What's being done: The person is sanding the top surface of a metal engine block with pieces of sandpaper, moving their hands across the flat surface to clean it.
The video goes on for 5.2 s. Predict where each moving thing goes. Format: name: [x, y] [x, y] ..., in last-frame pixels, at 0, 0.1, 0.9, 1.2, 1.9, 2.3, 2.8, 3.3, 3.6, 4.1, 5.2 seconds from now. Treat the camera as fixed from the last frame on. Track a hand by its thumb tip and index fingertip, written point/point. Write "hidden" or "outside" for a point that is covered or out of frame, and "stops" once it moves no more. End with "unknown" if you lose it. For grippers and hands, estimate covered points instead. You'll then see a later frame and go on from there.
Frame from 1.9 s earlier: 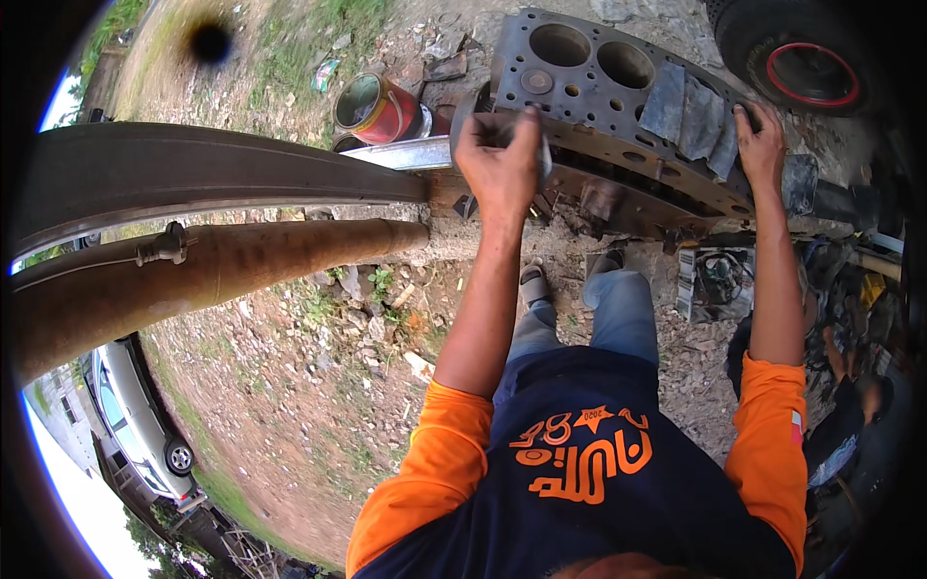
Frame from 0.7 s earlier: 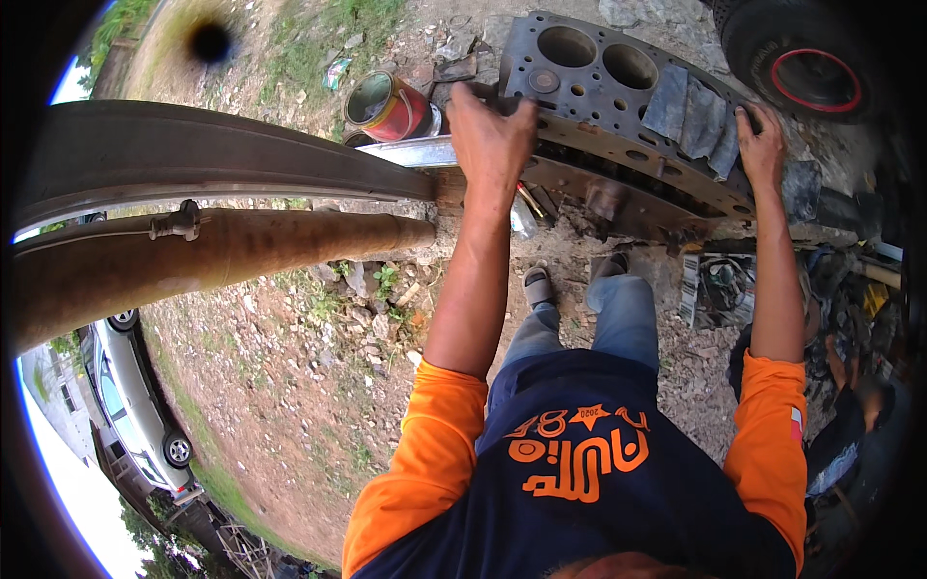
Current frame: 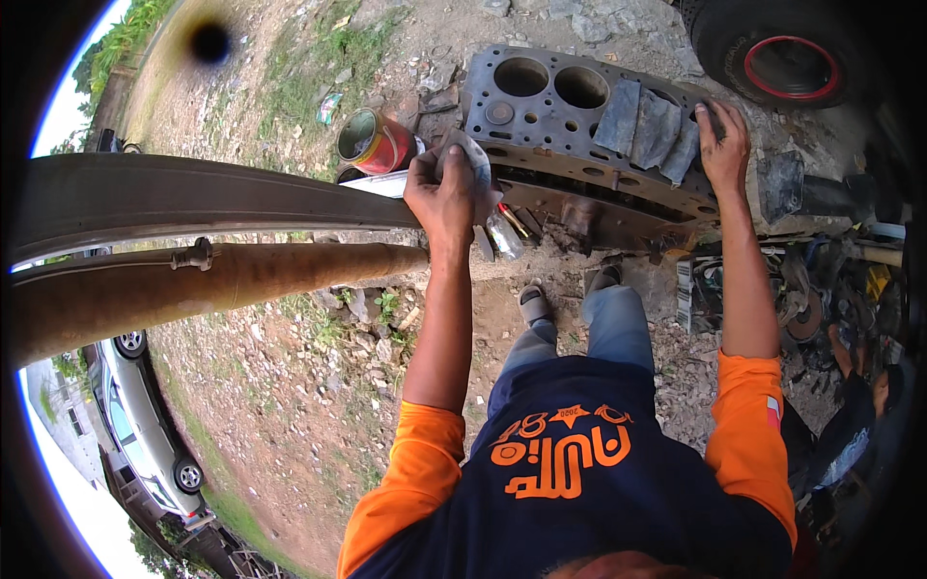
light grey folded sandpaper piece: [475, 166] [508, 193] [652, 215] [749, 139] [717, 120] [717, 107] [760, 156] [745, 163] [758, 152] [742, 163] [734, 161]
bunch of dark sandpaper sheets: [647, 130] [647, 130] [647, 130] [648, 129] [471, 69] [449, 72] [443, 74] [438, 75] stops
left hand: [455, 145]/[451, 147] [481, 167]/[477, 167] [631, 165]/[624, 175] [635, 154]/[596, 114] [452, 91]/[437, 95] [435, 94]/[420, 103] [428, 96]/[414, 107] [423, 97]/[407, 110] [420, 97]/[402, 112] stops
right hand: [700, 108]/[709, 98] [706, 115]/[712, 101] [664, 236]/[658, 198] [740, 153]/[742, 123] [703, 146]/[705, 121] [713, 121]/[711, 101] [737, 162]/[740, 134] [729, 193]/[712, 163] [738, 181]/[721, 147] [733, 199]/[711, 170] [729, 202]/[708, 175]

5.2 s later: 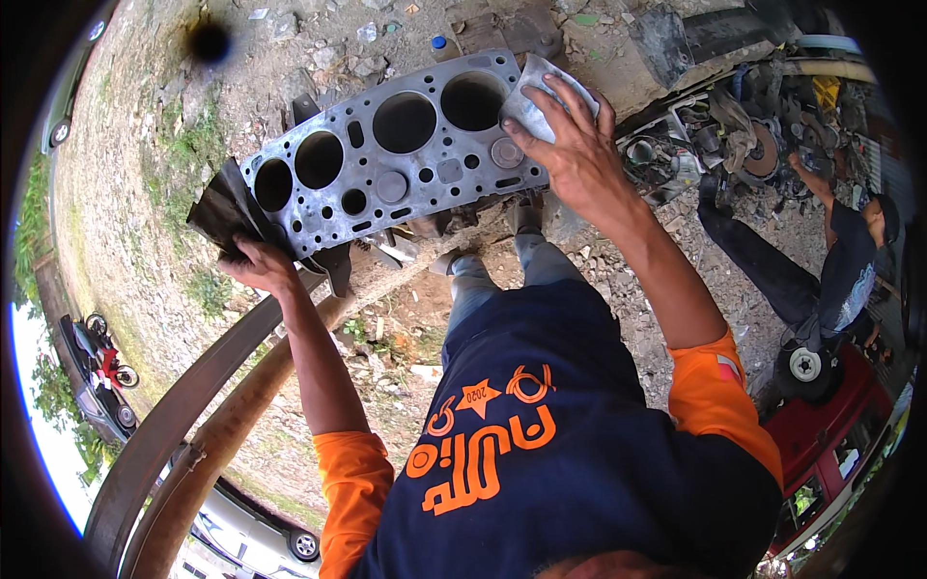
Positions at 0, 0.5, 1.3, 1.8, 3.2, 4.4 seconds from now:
light grey folded sandpaper piece: [545, 96] [570, 75] [549, 97] [609, 119] [556, 115] [529, 96]
right hand: [557, 149]/[516, 134] [557, 119]/[517, 93] [545, 157]/[520, 132] [588, 165]/[569, 126] [566, 142]/[533, 132] [555, 119]/[511, 112]

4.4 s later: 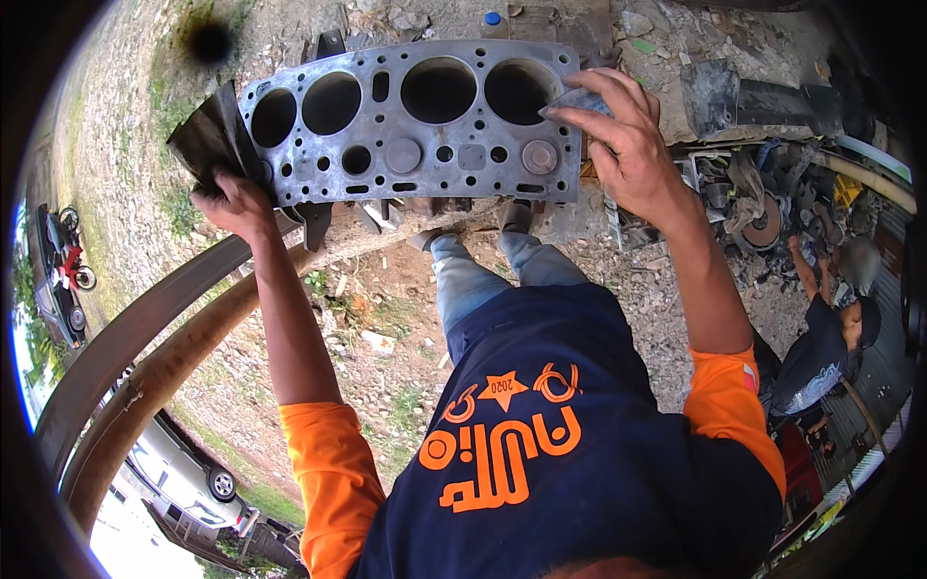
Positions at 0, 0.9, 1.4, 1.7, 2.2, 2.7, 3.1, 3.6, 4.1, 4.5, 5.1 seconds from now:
light grey folded sandpaper piece: [579, 104] [564, 145] [603, 120] [556, 143] [579, 103] [586, 114] [581, 109] [570, 162] [599, 151] [593, 156] [570, 172]
bunch of dark sandpaper sheets: [214, 140] [202, 149] [199, 156] [200, 155] [204, 148] [206, 148] [209, 145] [214, 144] [211, 142] [210, 143] [223, 129]
right hand: [596, 136]/[555, 114] [576, 163]/[551, 150] [612, 147]/[580, 117] [562, 155]/[539, 155] [558, 145]/[547, 143] [575, 149]/[560, 142] [557, 160]/[542, 154] [570, 184]/[554, 171] [573, 196]/[558, 183] [573, 190]/[565, 182] [555, 215]/[546, 211]

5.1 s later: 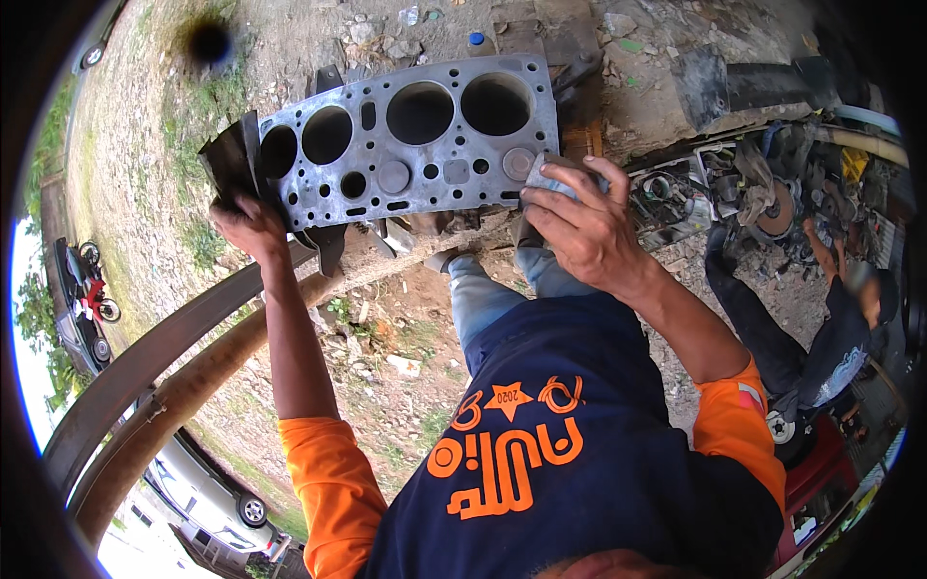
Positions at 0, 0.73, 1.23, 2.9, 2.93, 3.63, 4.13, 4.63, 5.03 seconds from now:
light grey folded sandpaper piece: [556, 175] [569, 151] [565, 154] [550, 194] [548, 202] [555, 192] [554, 209] [537, 194] [537, 189]
bunch of dark sandpaper sheets: [235, 162] [266, 139] [265, 137] [265, 138] [264, 138] [270, 135] stops
left hand: [240, 190]/[230, 197] [255, 164]/[248, 168] stops
right hand: [546, 219]/[537, 215] [553, 200]/[543, 190] [559, 197]/[545, 186] [566, 217]/[538, 188] [566, 216]/[537, 188] [558, 198]/[541, 173] [563, 205]/[546, 182] [545, 195]/[536, 173] [539, 192]/[543, 178]

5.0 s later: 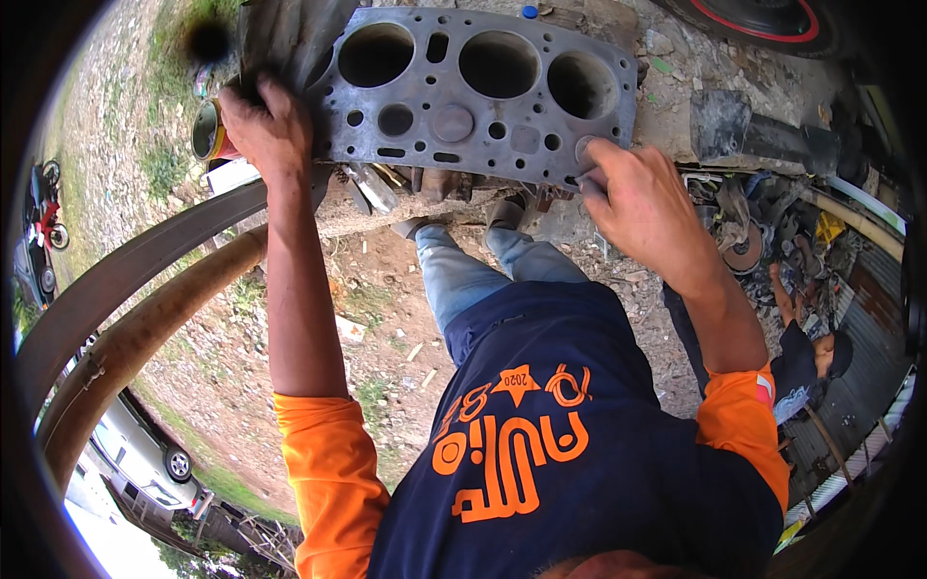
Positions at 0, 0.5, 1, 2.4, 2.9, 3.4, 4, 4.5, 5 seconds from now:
light grey folded sandpaper piece: [591, 181] [604, 182] [611, 185] [603, 177] [600, 169] [578, 162] [581, 159] [578, 160] [598, 169]
right hand: [592, 184]/[601, 172] [591, 187]/[591, 173] [597, 187]/[598, 176] [595, 183]/[592, 167] [591, 177]/[585, 158] [572, 178]/[565, 163] [576, 178]/[565, 165] [577, 173]/[564, 163] [596, 177]/[583, 163]

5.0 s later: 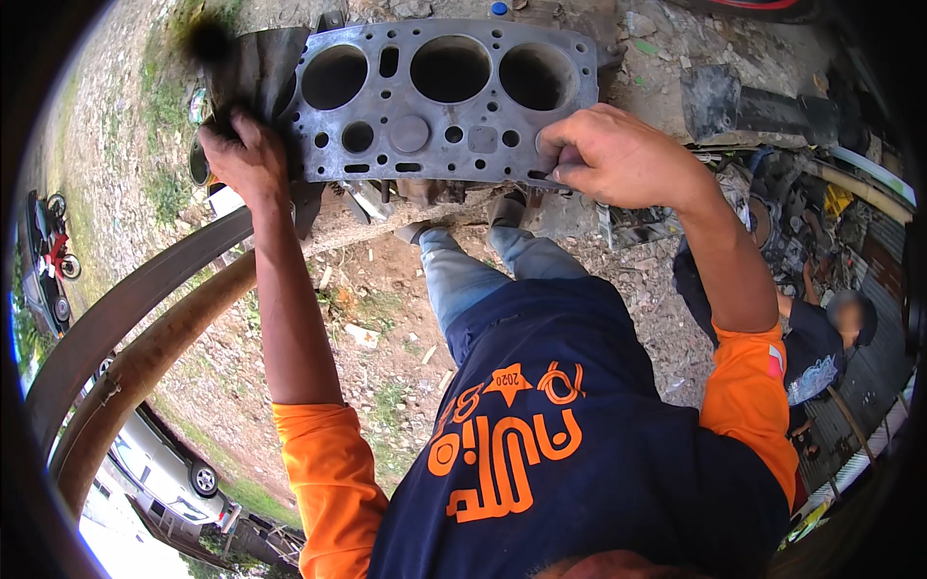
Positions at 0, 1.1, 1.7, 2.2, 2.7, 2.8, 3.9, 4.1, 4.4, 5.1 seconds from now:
light grey folded sandpaper piece: [566, 161] [623, 112] [620, 105] [632, 120] [646, 141] [639, 139] hidden hidden hidden hidden
right hand: [564, 169]/[551, 157] [563, 187]/[567, 182] [565, 186]/[568, 182] [564, 186]/[565, 180] [557, 176]/[553, 174] [556, 174]/[551, 174] [570, 171]/[563, 166] [574, 169]/[572, 165] [565, 181]/[570, 179] [554, 177]/[556, 175]

